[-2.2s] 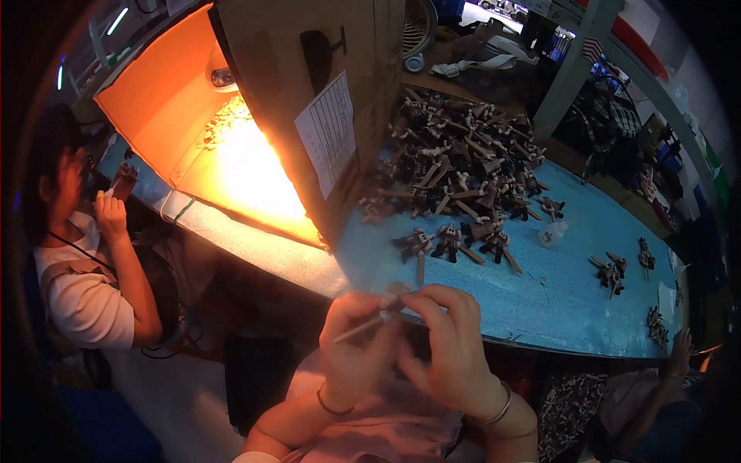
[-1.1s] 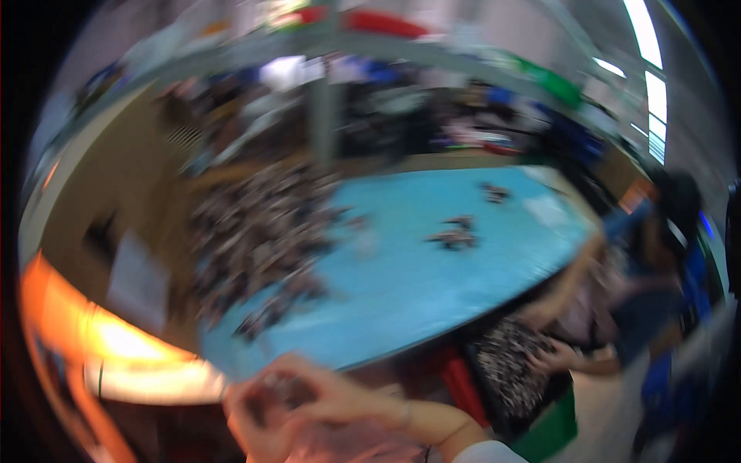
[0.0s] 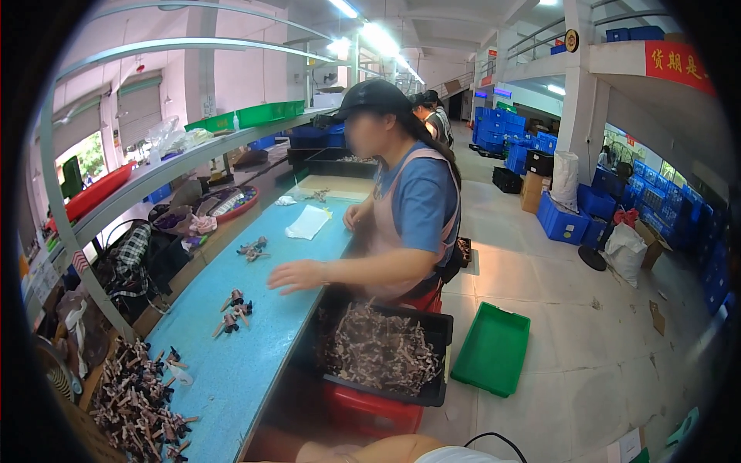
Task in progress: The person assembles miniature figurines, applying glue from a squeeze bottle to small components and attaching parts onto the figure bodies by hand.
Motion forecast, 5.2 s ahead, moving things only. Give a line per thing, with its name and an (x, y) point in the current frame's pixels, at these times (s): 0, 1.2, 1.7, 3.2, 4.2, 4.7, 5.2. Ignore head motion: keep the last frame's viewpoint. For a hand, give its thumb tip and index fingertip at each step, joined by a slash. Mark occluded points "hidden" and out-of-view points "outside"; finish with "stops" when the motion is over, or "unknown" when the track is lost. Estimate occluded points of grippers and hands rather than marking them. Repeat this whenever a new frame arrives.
miniature figurine with tan sword: (174, 426) (174, 426) (174, 426) (181, 421) outside stops
white glue squeeze bottle: (181, 375) (181, 375) (181, 375) (179, 372) (177, 419) (185, 459) (190, 459)
left hand: outside outside outside (199, 422)/(179, 421) outside outside outside
right hand: outside outside outside (189, 380)/(181, 357) (184, 420)/(188, 408) outside/(195, 447) outside/(192, 455)

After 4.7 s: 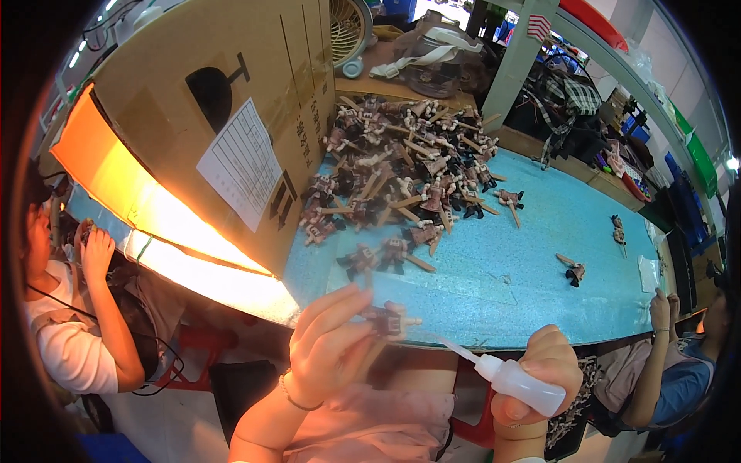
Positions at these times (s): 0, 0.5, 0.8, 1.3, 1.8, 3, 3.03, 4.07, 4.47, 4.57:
miniature figurine with tan sword: (388, 321) (396, 322) (396, 322) (396, 322) (388, 320) (391, 328) (390, 328) (319, 319) (283, 333) (268, 330)
white glue squeeze bottle: (521, 385) (518, 385) (517, 390) (523, 398) (527, 399) (532, 395) (531, 393) (505, 248) (514, 231) (519, 234)
left hand: (373, 330)/(363, 323) (379, 331)/(371, 324) (382, 331)/(371, 324) (385, 331)/(370, 322) (380, 339)/(365, 321) (384, 349)/(366, 325) (383, 348)/(367, 325) (312, 333)/(315, 303) (289, 344)/(286, 320) (275, 341)/(269, 319)
right hand: (488, 427)/(526, 368) (463, 413)/(511, 370) (469, 414)/(517, 372) (484, 434)/(531, 380) (499, 437)/(535, 382) (500, 437)/(537, 375) (502, 438)/(540, 375) (503, 248)/(507, 240) (503, 235)/(514, 231) (505, 238)/(517, 235)

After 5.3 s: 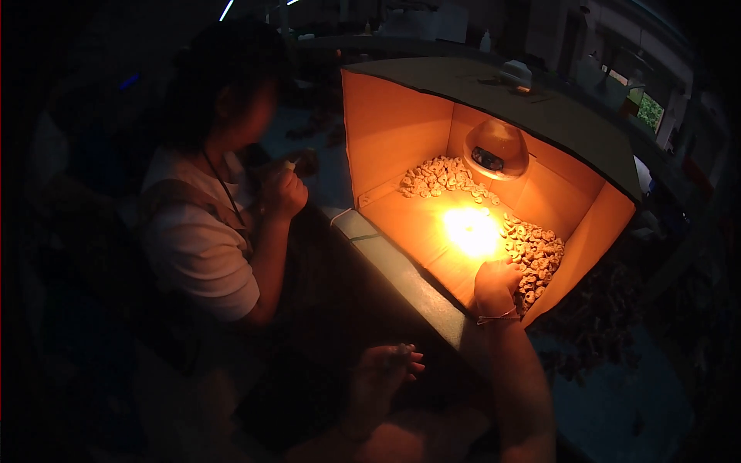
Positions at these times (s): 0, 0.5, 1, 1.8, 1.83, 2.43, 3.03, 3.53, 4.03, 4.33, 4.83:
miniature figurine with tan sword: (402, 353) (434, 361) (527, 408) (546, 420) (546, 420) (541, 406) (543, 395) (553, 414) (560, 418) (567, 411) (565, 414)
small beige figurine part: hidden (468, 316) (541, 396) (556, 412) (556, 411) (554, 393) (550, 385) (559, 398) (566, 403) stops
left hand: (400, 361)/(400, 347) (432, 370)/(435, 354) (515, 423)/(528, 403) (532, 434)/(540, 420) (533, 433)/(540, 417) (530, 413)/(537, 398) (532, 406)/(537, 392) (549, 436)/(564, 385) (550, 446)/(572, 394) (550, 446)/(573, 388) (552, 440)/(554, 397)
right hand: (491, 271)/(495, 272) (479, 318)/(476, 310) (546, 399)/(556, 389) (555, 415)/(565, 409) (553, 416)/(564, 409) (552, 412)/(565, 401) (544, 414)/(567, 391) (534, 427)/(570, 395) (538, 438)/(570, 397) (554, 436)/(561, 396) (571, 428)/(561, 395)

